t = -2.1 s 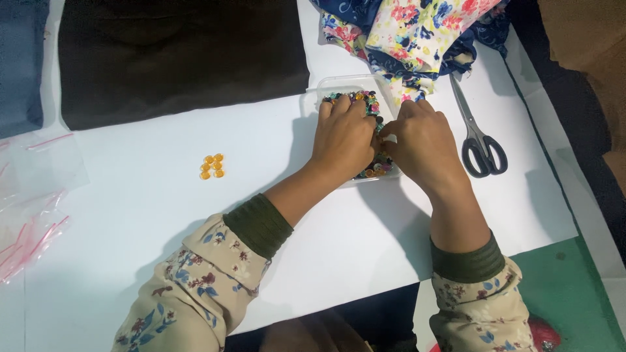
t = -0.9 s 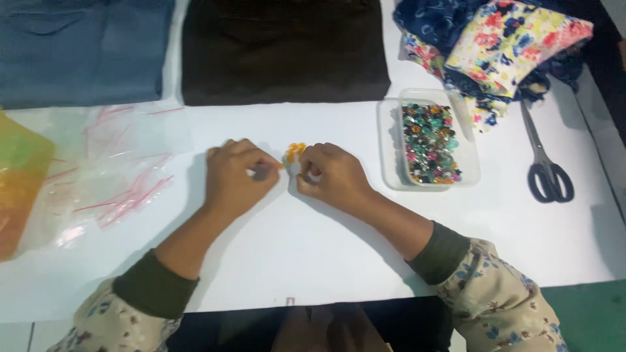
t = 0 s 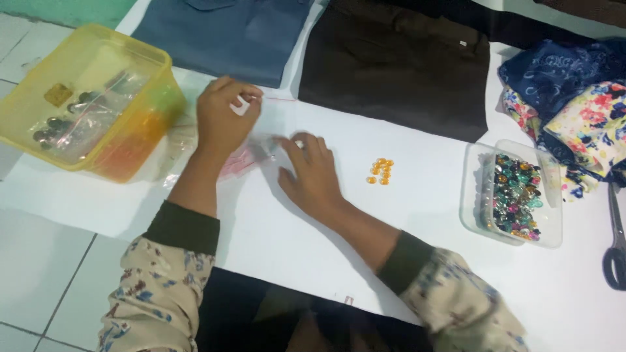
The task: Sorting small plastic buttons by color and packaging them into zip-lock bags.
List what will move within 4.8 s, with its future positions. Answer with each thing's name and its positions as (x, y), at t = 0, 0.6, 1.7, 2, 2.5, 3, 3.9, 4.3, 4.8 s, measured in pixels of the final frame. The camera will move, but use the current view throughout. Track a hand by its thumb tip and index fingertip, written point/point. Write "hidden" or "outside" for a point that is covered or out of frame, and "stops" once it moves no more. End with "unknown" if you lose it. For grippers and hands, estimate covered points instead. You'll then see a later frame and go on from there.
small clear zip-lock bag: (269, 117) (271, 113) (312, 142) (318, 170) (332, 169) stops
left hand: (257, 103)/(260, 97) (258, 96)/(254, 104) (308, 144)/(304, 146) (339, 191)/(325, 169) (350, 188)/(352, 157) (348, 178)/(344, 155) (353, 180)/(345, 156) stops
right hand: (285, 170)/(278, 140) (282, 114)/(279, 106) (317, 142)/(315, 141) (330, 170)/(329, 165) (350, 178)/(351, 166) (383, 175)/(379, 174) (383, 170)/(383, 166) (389, 182)/(393, 180) (368, 168)/(364, 159)

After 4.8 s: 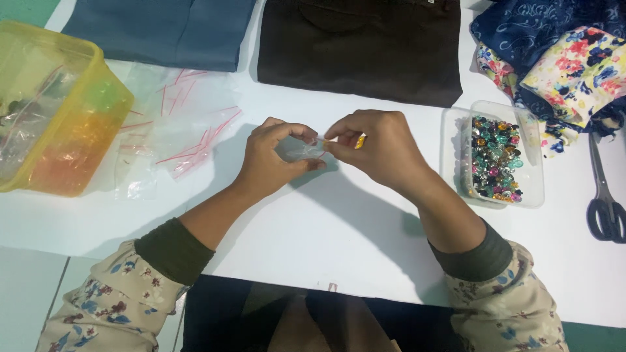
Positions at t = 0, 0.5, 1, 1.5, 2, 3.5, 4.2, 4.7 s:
right hand: (336, 145)/(330, 136) (358, 144)/(353, 141) (344, 135)/(341, 131) (354, 134)/(346, 128) (352, 147)/(348, 142) (336, 132)/(332, 124) (380, 146)/(367, 135) (376, 146)/(372, 141)

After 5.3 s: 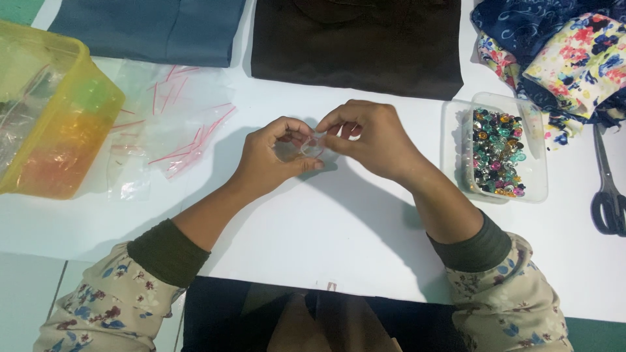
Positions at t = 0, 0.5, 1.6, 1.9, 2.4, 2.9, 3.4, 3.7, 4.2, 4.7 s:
small clear zip-lock bag: (306, 146) (300, 146) (302, 145) (303, 145) (302, 144) (306, 141) (314, 133) (314, 131) (231, 127) outside
orange buttons: hidden hidden (312, 147) (309, 147) (313, 146) hidden hidden hidden (234, 162) outside
left hand: (324, 166)/(309, 137) (323, 166)/(310, 138) (324, 164)/(310, 133) (322, 162)/(311, 132) (322, 161)/(313, 130) (318, 152)/(311, 125) (319, 155)/(325, 141) (314, 153)/(324, 145) (256, 137)/(254, 131) outside
right hand: (324, 140)/(320, 128) (362, 139)/(361, 136) (346, 134)/(341, 128) (366, 146)/(365, 141) (349, 138)/(345, 128) (339, 134)/(321, 131) (325, 131)/(321, 128) (320, 137)/(315, 102) (231, 113)/(225, 85) outside

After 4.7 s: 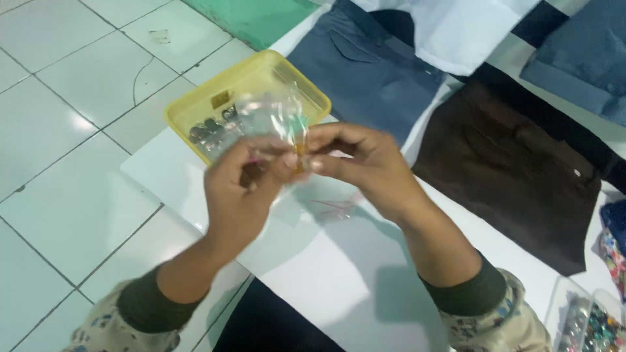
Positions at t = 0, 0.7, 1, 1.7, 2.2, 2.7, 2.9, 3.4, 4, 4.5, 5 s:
small clear zip-lock bag: (284, 127) (264, 123) (263, 133) hidden hidden hidden hidden hidden hidden hidden hidden
left hand: (296, 156)/(290, 148) (252, 139)/(246, 137) (253, 146)/(241, 147) (428, 195)/(433, 186) outside (590, 325)/(593, 325) (594, 330)/(603, 328) (602, 337)/(609, 338) (600, 339)/(600, 337) (603, 340)/(606, 335) outside
right hand: (307, 165)/(306, 135) (273, 127)/(266, 103) (271, 135)/(276, 135) (487, 228)/(481, 218) outside outside outside outside outside (617, 347)/(620, 336) outside

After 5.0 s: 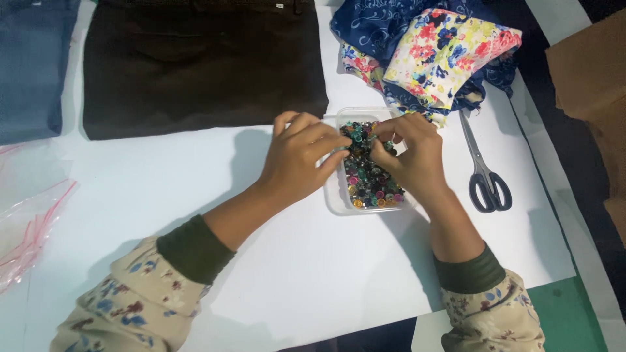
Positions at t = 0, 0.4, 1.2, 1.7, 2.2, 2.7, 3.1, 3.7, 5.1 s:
teal button: hidden (273, 175) (259, 165) (250, 159) stops
teal button: hidden (286, 178) (273, 167) (266, 161) stops
left hand: (347, 152)/(347, 144) (267, 182)/(274, 168) (266, 172)/(269, 145) (354, 128)/(357, 133) (352, 131)/(357, 131) (356, 131)/(364, 122) (356, 129)/(365, 118) (352, 139)/(359, 128) (245, 179)/(248, 169)
right hand: (371, 141)/(374, 132) (290, 179)/(287, 174) (292, 149)/(286, 142) (373, 127)/(364, 115) (366, 139)/(367, 124) (376, 130)/(370, 119) (372, 137)/(365, 128) (361, 149)/(367, 137) (272, 175)/(271, 167)

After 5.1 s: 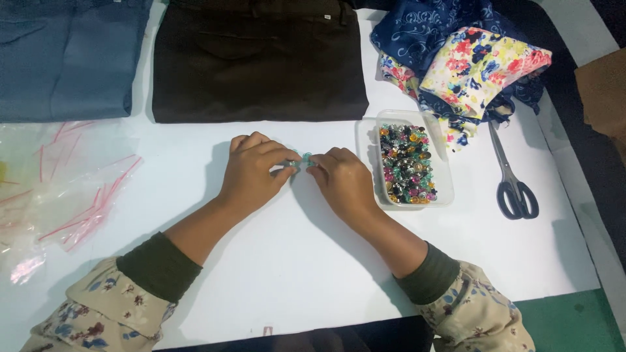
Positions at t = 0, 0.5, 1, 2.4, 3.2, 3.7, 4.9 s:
left hand: (291, 169)/(296, 160) (289, 168)/(294, 154) (330, 163)/(333, 149) (419, 133)/(413, 127) (395, 136)/(402, 136) stops
right hand: (315, 168)/(314, 160) (312, 164)/(310, 157) (380, 128)/(371, 127) (425, 126)/(419, 119) (423, 139)/(415, 136) (417, 141)/(413, 136) (415, 144)/(407, 141)

